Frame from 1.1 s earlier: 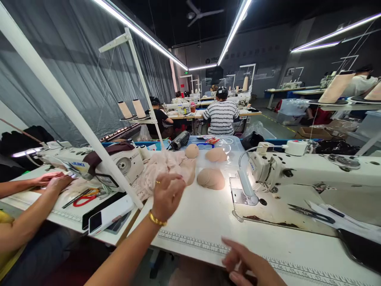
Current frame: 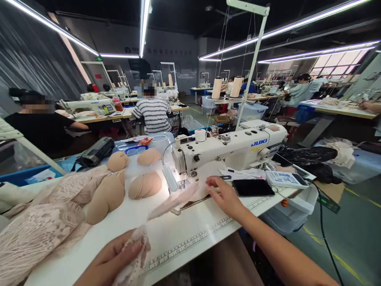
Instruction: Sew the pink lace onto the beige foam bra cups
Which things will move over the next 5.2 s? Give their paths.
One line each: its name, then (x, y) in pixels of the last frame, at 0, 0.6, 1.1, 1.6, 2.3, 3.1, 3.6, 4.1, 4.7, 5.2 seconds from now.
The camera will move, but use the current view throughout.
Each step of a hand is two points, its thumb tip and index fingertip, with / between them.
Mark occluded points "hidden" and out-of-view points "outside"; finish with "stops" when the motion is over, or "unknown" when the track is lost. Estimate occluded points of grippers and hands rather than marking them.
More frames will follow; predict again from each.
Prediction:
black thread snips: (224, 178) hidden hidden (193, 213) (208, 200) (222, 188) stops
pink lace and mesh piece: (133, 259) (154, 267) (155, 271) (158, 267) (98, 242) (91, 245) stops
pink lace and mesh piece: (177, 199) (143, 221) (143, 221) (143, 221) (143, 221) (169, 242) (166, 242) (167, 238) (177, 243) (166, 234)
beige foam bra cup: hidden hidden hidden hidden hidden hidden hidden (150, 187) (163, 238) (164, 221)
left hand: (150, 239)/(158, 240) (167, 243)/(172, 210) (170, 246)/(174, 212) (176, 243)/(180, 211) (99, 224)/(82, 214) (156, 219)/(157, 207) (157, 214)/(160, 219) (135, 190)/(139, 184) (155, 230)/(152, 236) (154, 231)/(151, 234)
right hand: (209, 187)/(207, 184) (219, 188)/(219, 193) (219, 184)/(215, 183) (189, 215)/(191, 215) (212, 194)/(210, 192) (174, 217)/(176, 218) (172, 217)/(175, 214) (173, 209)/(175, 207) (178, 209)/(178, 202) (180, 213)/(175, 207)

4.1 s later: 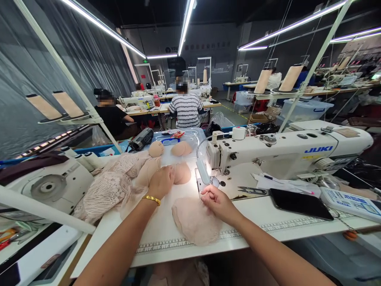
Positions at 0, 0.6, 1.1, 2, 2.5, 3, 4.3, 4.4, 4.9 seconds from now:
pink lace and mesh piece: (197, 220) (208, 226) (199, 215) (189, 179) (189, 177) (192, 174) stops
beige foam bra cup: (180, 173) (192, 218) (194, 204) hidden hidden hidden hidden hidden hidden
left hand: (169, 173)/(172, 169) (186, 210)/(183, 214) (184, 210)/(182, 212) (199, 192)/(200, 200) (201, 190)/(204, 196) (207, 186)/(210, 190) (210, 185)/(210, 189) (210, 184)/(209, 190) (208, 181)/(210, 185)
right hand: (201, 197)/(203, 196) (208, 198)/(207, 192) (210, 201)/(206, 195) (218, 191)/(212, 195) (218, 193)/(211, 198) (220, 190)/(215, 192) (222, 190)/(220, 195) (222, 190)/(220, 195) (220, 189)/(215, 191)

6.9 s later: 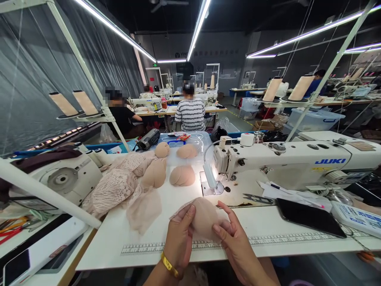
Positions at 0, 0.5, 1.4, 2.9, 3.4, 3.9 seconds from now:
pink lace and mesh piece: (201, 218) (204, 214) (221, 225) (229, 216) (220, 208) (219, 207)
left hand: (196, 204)/(198, 201) (198, 201)/(201, 201) (200, 217)/(208, 221) (215, 216)/(220, 216) unknown
right hand: (217, 221)/(219, 202) (217, 220)/(222, 202) (224, 194)/(219, 199) (232, 192)/(222, 193) (230, 193)/(224, 198) (230, 192)/(227, 199)

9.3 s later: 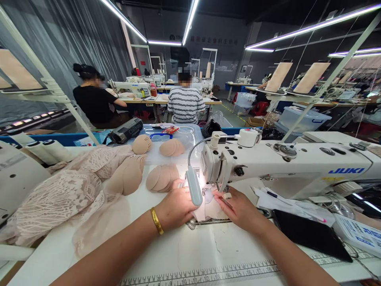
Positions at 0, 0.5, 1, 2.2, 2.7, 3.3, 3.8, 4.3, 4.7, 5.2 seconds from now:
pink lace and mesh piece: (100, 229) (100, 229) (100, 229) (100, 229) (100, 229) (103, 239) (120, 274) outside (160, 261) (159, 264)
pink lace and mesh piece: (205, 207) (195, 197) (184, 182) stops
beige foam bra cup: hidden hidden hidden hidden hidden hidden hidden hidden (117, 184) (122, 220)
right hand: (219, 199)/(215, 199) (218, 214)/(214, 222) (216, 203)/(209, 205) unknown

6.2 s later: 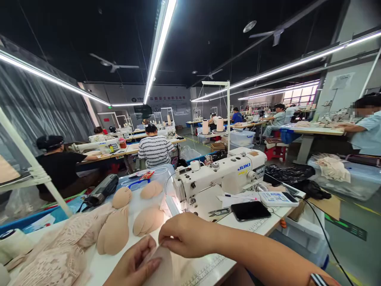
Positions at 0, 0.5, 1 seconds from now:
pink lace and mesh piece: (168, 270) (162, 257) (165, 235)
left hand: (159, 256)/(154, 260) (169, 268)/(172, 274) (180, 240)/(179, 244)
right hand: (164, 248)/(162, 249) (186, 253)/(183, 266) unknown

